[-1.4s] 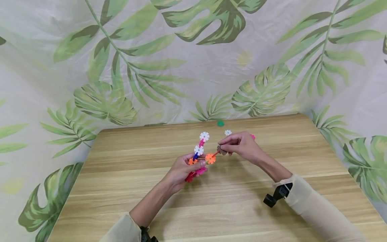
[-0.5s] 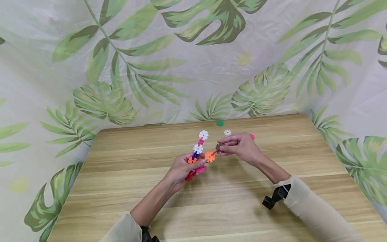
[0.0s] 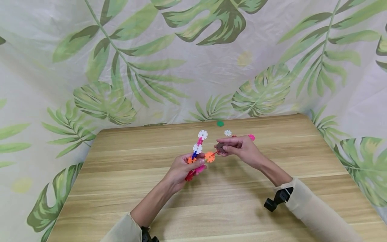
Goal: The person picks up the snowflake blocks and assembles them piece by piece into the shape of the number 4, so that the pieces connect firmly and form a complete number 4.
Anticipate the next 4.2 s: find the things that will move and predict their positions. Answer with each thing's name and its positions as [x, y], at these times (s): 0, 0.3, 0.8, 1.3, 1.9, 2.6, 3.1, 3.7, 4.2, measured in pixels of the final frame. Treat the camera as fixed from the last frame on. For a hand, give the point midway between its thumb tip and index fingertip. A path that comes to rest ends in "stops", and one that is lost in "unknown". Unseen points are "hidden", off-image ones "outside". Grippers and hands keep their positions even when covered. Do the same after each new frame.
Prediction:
right hand: [212, 144] [213, 144] [212, 142] [212, 141] [212, 141] [212, 140] [217, 140] [231, 139] [241, 136]

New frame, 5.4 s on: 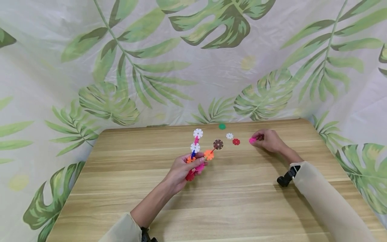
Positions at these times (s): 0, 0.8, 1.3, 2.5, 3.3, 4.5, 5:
pink snowflake block: [253, 141] [252, 142] [243, 145] [221, 155] stops
right hand: [244, 141] [243, 142] [235, 145] [214, 156] [211, 156] stops

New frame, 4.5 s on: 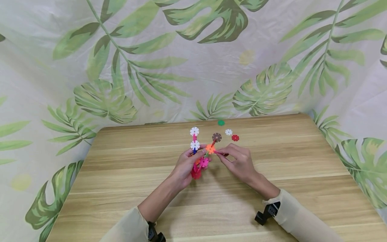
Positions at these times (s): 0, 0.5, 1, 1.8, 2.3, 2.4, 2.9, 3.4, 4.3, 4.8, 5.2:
right hand: [210, 154] [209, 156] [209, 157] [209, 155] [208, 154] [209, 154] [210, 153] [217, 153] [229, 139] stops

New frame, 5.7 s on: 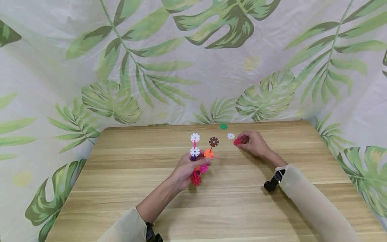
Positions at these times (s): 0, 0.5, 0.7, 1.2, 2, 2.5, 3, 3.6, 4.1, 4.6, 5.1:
red snowflake block: [238, 143] [237, 144] [236, 145] [232, 148] [225, 156] [223, 158] stops
right hand: [230, 143] [230, 144] [228, 146] [225, 149] [218, 156] [216, 156] stops

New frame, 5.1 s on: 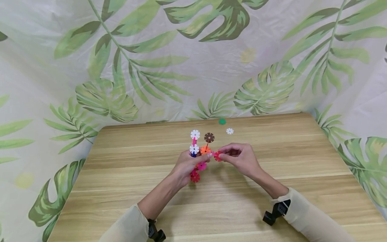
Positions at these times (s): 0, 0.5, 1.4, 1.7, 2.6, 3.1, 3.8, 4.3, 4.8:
brown snowflake block: [209, 138] [215, 137] [216, 142] [216, 142] [218, 146] [218, 148] [219, 149] [221, 155] [222, 157]
pink snowflake block: [213, 154] [216, 153] [214, 158] [214, 158] [213, 162] [212, 164] [213, 165] [213, 170] [213, 171]
red snowflake block: [218, 157] [221, 156] [219, 162] [219, 162] [218, 168] [217, 170] [217, 171] [217, 177] [217, 179]
white snowflake block: [230, 131] [230, 131] [230, 131] [230, 131] [229, 131] [229, 131] [232, 134] [226, 135] [218, 143]
left hand: [202, 154] [202, 152] [200, 155] [199, 156] [199, 159] [198, 160] [198, 160] [199, 164] [200, 166]
right hand: [211, 154] [214, 154] [221, 146] [225, 136] [222, 131] [222, 132] [225, 134] [220, 134] [212, 141]

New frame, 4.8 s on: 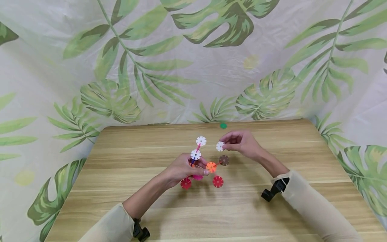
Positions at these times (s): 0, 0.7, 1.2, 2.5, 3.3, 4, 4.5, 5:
white snowflake block: [221, 146] [214, 155] [212, 158] [210, 160] stops
right hand: [214, 144] [208, 153] [206, 155] [206, 158] [203, 166] stops

